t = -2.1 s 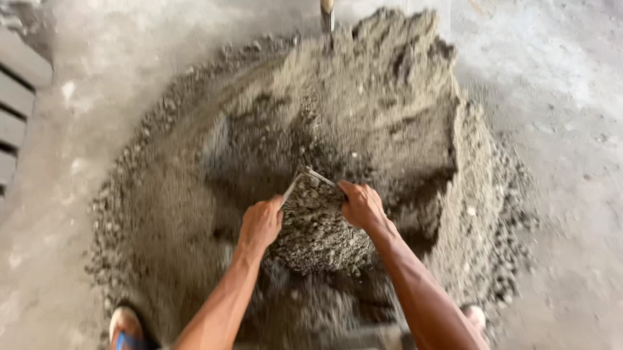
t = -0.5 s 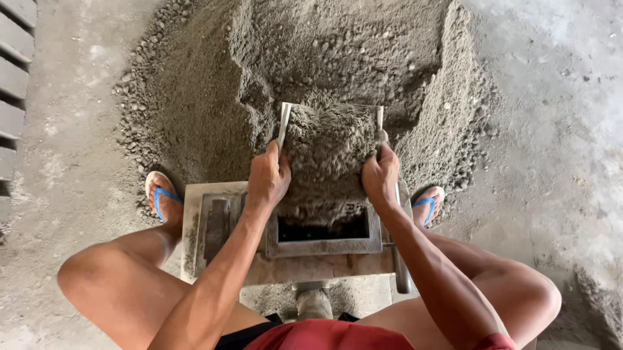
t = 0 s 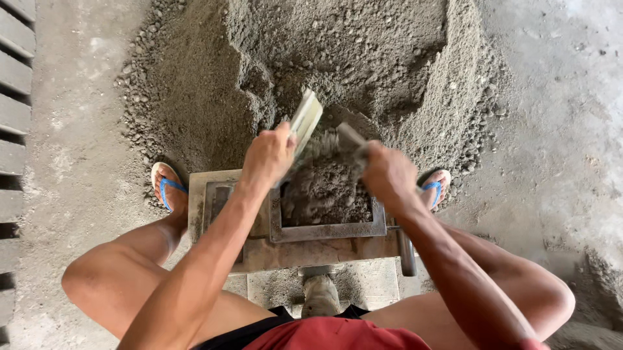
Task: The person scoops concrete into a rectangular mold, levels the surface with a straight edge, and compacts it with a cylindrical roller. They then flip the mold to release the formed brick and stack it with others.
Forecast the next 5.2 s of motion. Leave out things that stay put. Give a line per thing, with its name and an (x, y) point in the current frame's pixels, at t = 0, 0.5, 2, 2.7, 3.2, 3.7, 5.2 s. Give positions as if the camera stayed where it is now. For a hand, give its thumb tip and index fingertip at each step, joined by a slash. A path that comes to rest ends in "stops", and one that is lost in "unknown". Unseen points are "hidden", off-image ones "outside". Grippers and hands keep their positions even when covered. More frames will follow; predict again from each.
pale flat scraper board: (300, 128) (327, 172) (288, 169) (326, 175) (291, 157) (297, 173) (249, 120)
pale flat scraper board: (356, 143) (339, 207) (322, 184) (340, 258) (340, 168) (359, 172) (325, 145)
left hand: (294, 147)/(292, 147) (303, 182)/(315, 175) (282, 202)/(279, 186) (303, 184)/(324, 172) (282, 190)/(280, 172) (304, 213)/(293, 197) (246, 125)/(241, 140)
right hand: (377, 162)/(375, 164) (364, 208)/(359, 207) (347, 187)/(328, 188) (372, 230)/(358, 238) (371, 171)/(355, 175) (376, 209)/(365, 195) (332, 138)/(329, 137)

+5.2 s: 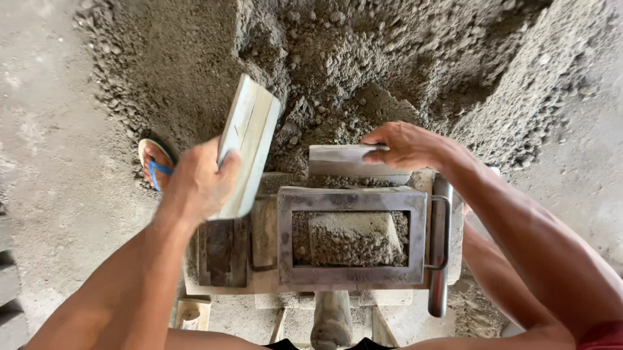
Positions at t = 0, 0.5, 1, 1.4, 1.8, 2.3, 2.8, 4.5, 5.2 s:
pale flat scraper board: (247, 146) (314, 199) (304, 190) (354, 211) (295, 143) (276, 176) (328, 127) stops
pale flat scraper board: (355, 163) (351, 229) (413, 233) (360, 247) (392, 136) (362, 161) (407, 131) stops
steel pipe: (440, 243) (440, 243) (440, 243) (440, 243) (440, 243) (440, 243) (440, 243) (440, 243) (479, 256)
wooden press block with handle: (192, 315) hidden hidden hidden hidden hidden hidden outside (445, 310)
rectangular metal brick mold: (350, 238) (350, 238) (350, 238) (350, 238) (350, 238) (350, 238) (352, 236) (366, 241) (366, 241)
left hand: (243, 162)/(236, 178) (292, 277)/(296, 247) (299, 276)/(297, 245) (313, 272)/(342, 254) (277, 207)/(281, 185) (232, 215)/(232, 205) (253, 214)/(258, 217) outside (452, 306)/(433, 262)
right hand: (367, 165)/(362, 155) (394, 269)/(362, 261) (449, 321)/(434, 301) (412, 290)/(399, 290) (439, 176)/(439, 185) (395, 198)/(399, 173) (452, 235)/(452, 221) outside (460, 271)/(471, 270)

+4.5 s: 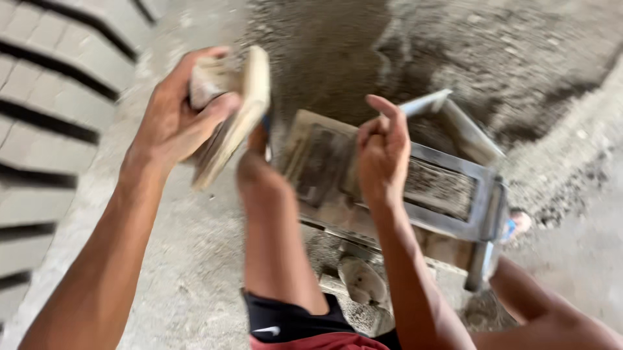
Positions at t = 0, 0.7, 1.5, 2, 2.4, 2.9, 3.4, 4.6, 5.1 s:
steel pipe: (488, 236) (501, 222) (582, 187) (554, 182) (533, 175) (491, 200) (481, 223) (485, 221) (487, 221)
wooden press block with handle: (231, 112) (478, 178) (467, 185) (434, 177) (432, 176) (429, 176) (432, 174) (447, 179) (370, 119)
left hand: (236, 112)/(226, 69) (506, 205)/(497, 173) (477, 215)/(476, 175) (402, 205)/(413, 154) (403, 205)/(415, 155) (399, 205)/(413, 155) (402, 205)/(416, 156) (453, 209)/(459, 176) (380, 150)/(384, 116)
right hand: (373, 145)/(366, 112) (494, 235)/(502, 242) (603, 179)/(566, 199) (552, 196)/(564, 177) (542, 179)/(521, 193) (504, 196)/(506, 200) (511, 195)/(488, 221) (511, 239)/(507, 245) (393, 140)/(397, 107)

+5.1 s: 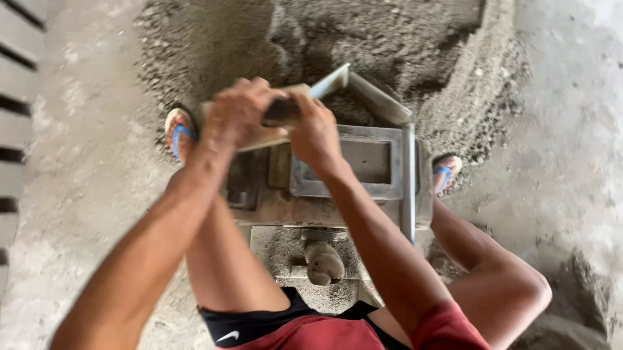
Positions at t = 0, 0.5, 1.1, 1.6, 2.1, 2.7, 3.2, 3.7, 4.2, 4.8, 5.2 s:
wooden press block with handle: (263, 117) (121, 280) (171, 262) (209, 248) stops
thin rectangular metal sheet: hidden hidden hidden hidden (553, 307) outside (489, 335) outside (478, 183) (470, 123) (355, 164)
left hand: (286, 144)/(280, 110) (150, 280)/(131, 265) (294, 127)/(291, 104) (341, 181)/(338, 151) (567, 209)/(561, 185) (575, 331)/(552, 318) (599, 337)/(577, 321) outside (369, 139)/(368, 122) (291, 135)/(299, 113) (307, 139)/(311, 118)
right hand: (295, 132)/(289, 100) (145, 270)/(120, 253) (340, 160)/(338, 145) (342, 154)/(351, 126) (573, 250)/(575, 250) outside (479, 342)/(476, 346) (608, 315)/(613, 319) (456, 204)/(468, 202) (454, 148)/(461, 144) (350, 174)/(373, 153)

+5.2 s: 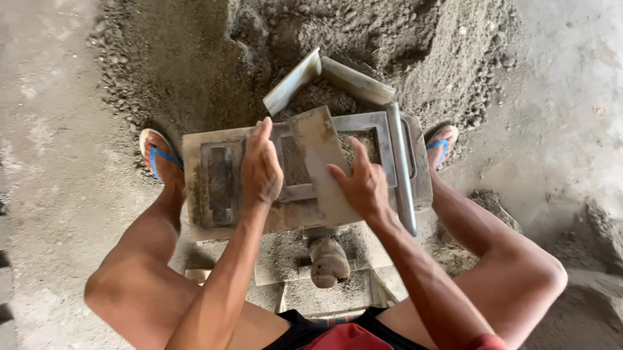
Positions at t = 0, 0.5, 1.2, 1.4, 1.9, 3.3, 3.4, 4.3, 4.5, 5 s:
thin rectangular metal sheet: (326, 165) (380, 143) (383, 127) (380, 131) (349, 146) (354, 146) (414, 136) (561, 263) stops
left hand: (269, 148)/(271, 124) (307, 151)/(304, 128) (297, 152)/(298, 127) (259, 159)/(262, 129) (216, 163)/(220, 129) (300, 154)/(302, 127) (315, 147)/(318, 120) (532, 186)/(533, 177) (447, 155)/(449, 146) (227, 173)/(212, 173)
right hand: (326, 174)/(347, 146) (390, 150)/(409, 121) (391, 142)/(398, 132) (385, 146)/(390, 138) (341, 165)/(356, 161) (366, 159)/(380, 156) (414, 150)/(430, 144) outside (497, 162)/(497, 178) (300, 174)/(300, 175)

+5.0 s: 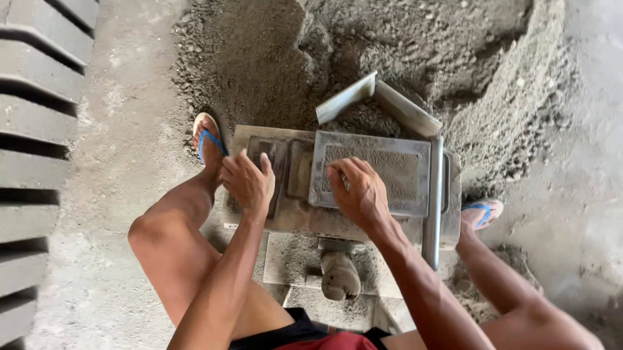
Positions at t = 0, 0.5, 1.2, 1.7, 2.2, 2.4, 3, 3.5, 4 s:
steel pipe: (434, 202) (434, 202) (439, 202) (442, 216) (455, 162) (400, 198) (432, 162) (390, 212) (398, 213)
dark metal press lid with handle: (263, 173) (256, 170) (372, 174) (372, 173) (374, 171) (369, 166) (370, 174) stops
left hand: (265, 162)/(251, 159) (278, 162)/(253, 162) (403, 191)/(394, 165) (402, 193)/(399, 161) (387, 199)/(384, 153) (362, 205)/(357, 155) stops
right hand: (333, 176)/(332, 177) (439, 191)/(439, 181) (463, 204)/(452, 206) (469, 212)/(467, 205) (447, 169)/(447, 164) (394, 177)/(390, 207) (415, 167)/(406, 186) (392, 185)/(384, 204) (398, 187)/(389, 211)

